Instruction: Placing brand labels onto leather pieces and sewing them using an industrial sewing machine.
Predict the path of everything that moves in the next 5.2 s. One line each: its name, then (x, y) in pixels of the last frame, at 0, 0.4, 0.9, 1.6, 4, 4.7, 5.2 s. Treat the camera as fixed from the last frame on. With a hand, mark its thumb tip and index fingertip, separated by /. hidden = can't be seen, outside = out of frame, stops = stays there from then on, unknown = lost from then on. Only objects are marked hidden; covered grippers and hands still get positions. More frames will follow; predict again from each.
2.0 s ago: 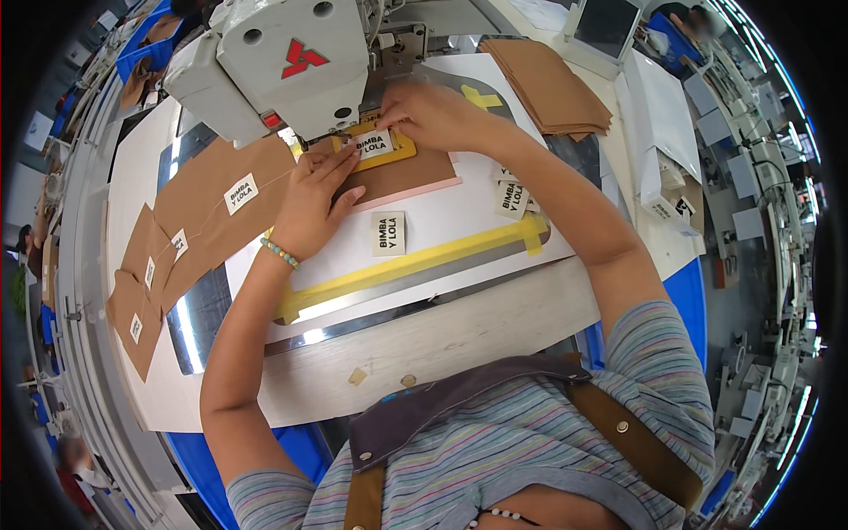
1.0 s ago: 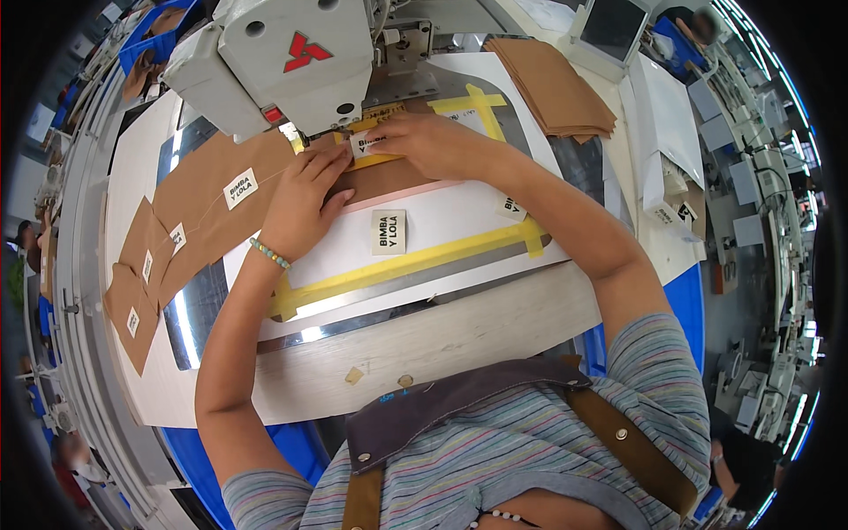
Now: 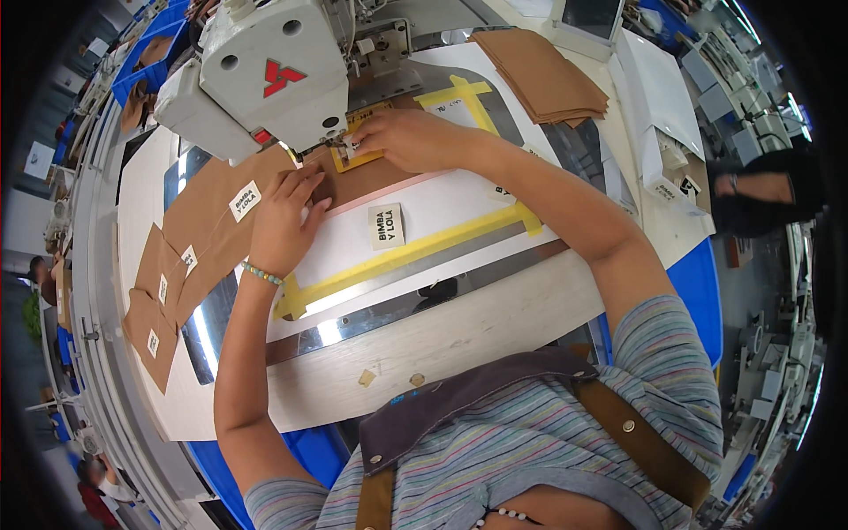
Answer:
brown leather piece: (364, 176) (356, 165) (386, 147) (384, 166) (360, 173) stops
left hand: (321, 203)/(318, 175) (320, 202)/(316, 177) (333, 195)/(329, 164) (352, 195)/(349, 162) unknown
right hand: (385, 148)/(359, 153) (380, 141)/(359, 142) (458, 85)/(449, 79) (479, 78)/(463, 74) (501, 59)/(469, 40) unknown

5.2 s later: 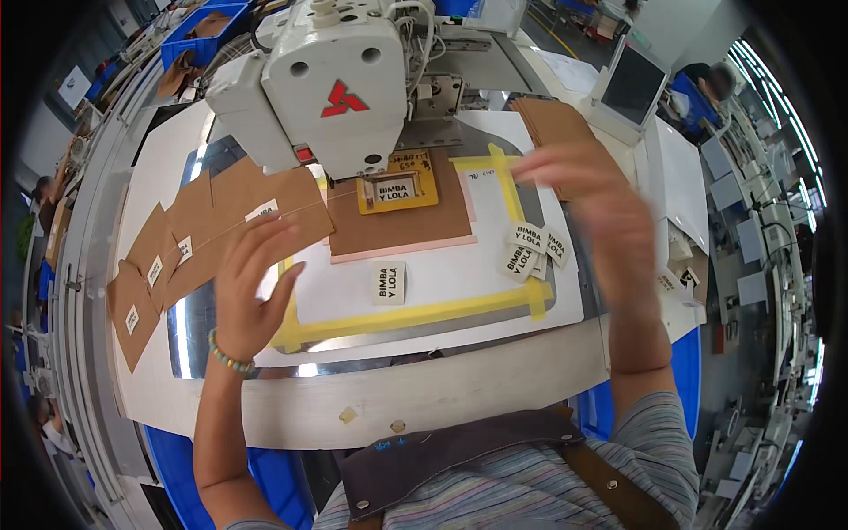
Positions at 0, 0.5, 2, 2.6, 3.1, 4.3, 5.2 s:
brown leather piece: (400, 219) (403, 221) (249, 220) stops
white BIMBA Y LOLA label: (395, 189) (395, 189) (242, 229) stops
white BIMBA Y LOLA label: (387, 282) (387, 282) (393, 285) (389, 266) (384, 247) (407, 241) (404, 267)
brown leather piece with label: (265, 212) (265, 212) (179, 246) stops
left hand: (291, 271)/(281, 234) (347, 234)/(336, 195) (203, 274)/(199, 263) (400, 247)/(400, 227) (390, 251)/(390, 228) (392, 257)/(390, 249) (397, 262)/(403, 250)
right hand: (584, 222)/(542, 181) (639, 477)/(626, 489) (396, 307)/(374, 283) (403, 288)/(392, 278) (401, 267)/(392, 253) (421, 249)/(408, 228) (403, 264)/(387, 241)

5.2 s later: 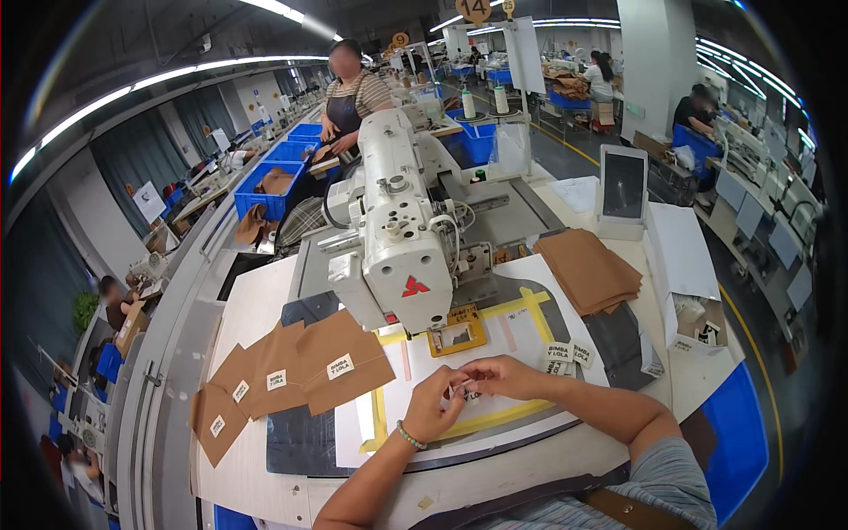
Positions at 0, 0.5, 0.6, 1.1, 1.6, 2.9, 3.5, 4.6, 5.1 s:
white BIMBA Y LOLA label: (465, 390) (472, 383) (468, 380) (474, 383) (544, 301) hidden hidden (588, 285) (587, 283)
left hand: (460, 388)/(464, 378) (461, 383)/(458, 365) (465, 384)/(456, 363) (467, 388)/(462, 380) (452, 375)/(457, 376) (469, 400)/(473, 397) (473, 403)/(474, 399) stops
right hand: (466, 390)/(453, 375) (469, 378)/(464, 375) (470, 376)/(465, 373) (472, 372)/(468, 372) (549, 291)/(542, 288) (574, 300)/(577, 295) (583, 298)/(581, 291) (597, 283)/(592, 282) (591, 277)/(591, 274)

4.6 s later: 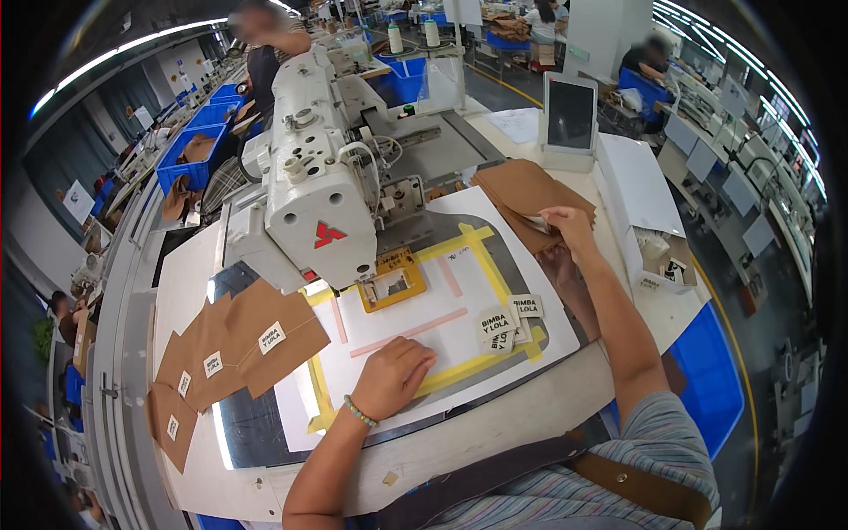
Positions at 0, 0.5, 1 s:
left hand: (430, 363)/(430, 358) (423, 364)/(425, 358) (435, 340)/(442, 325)

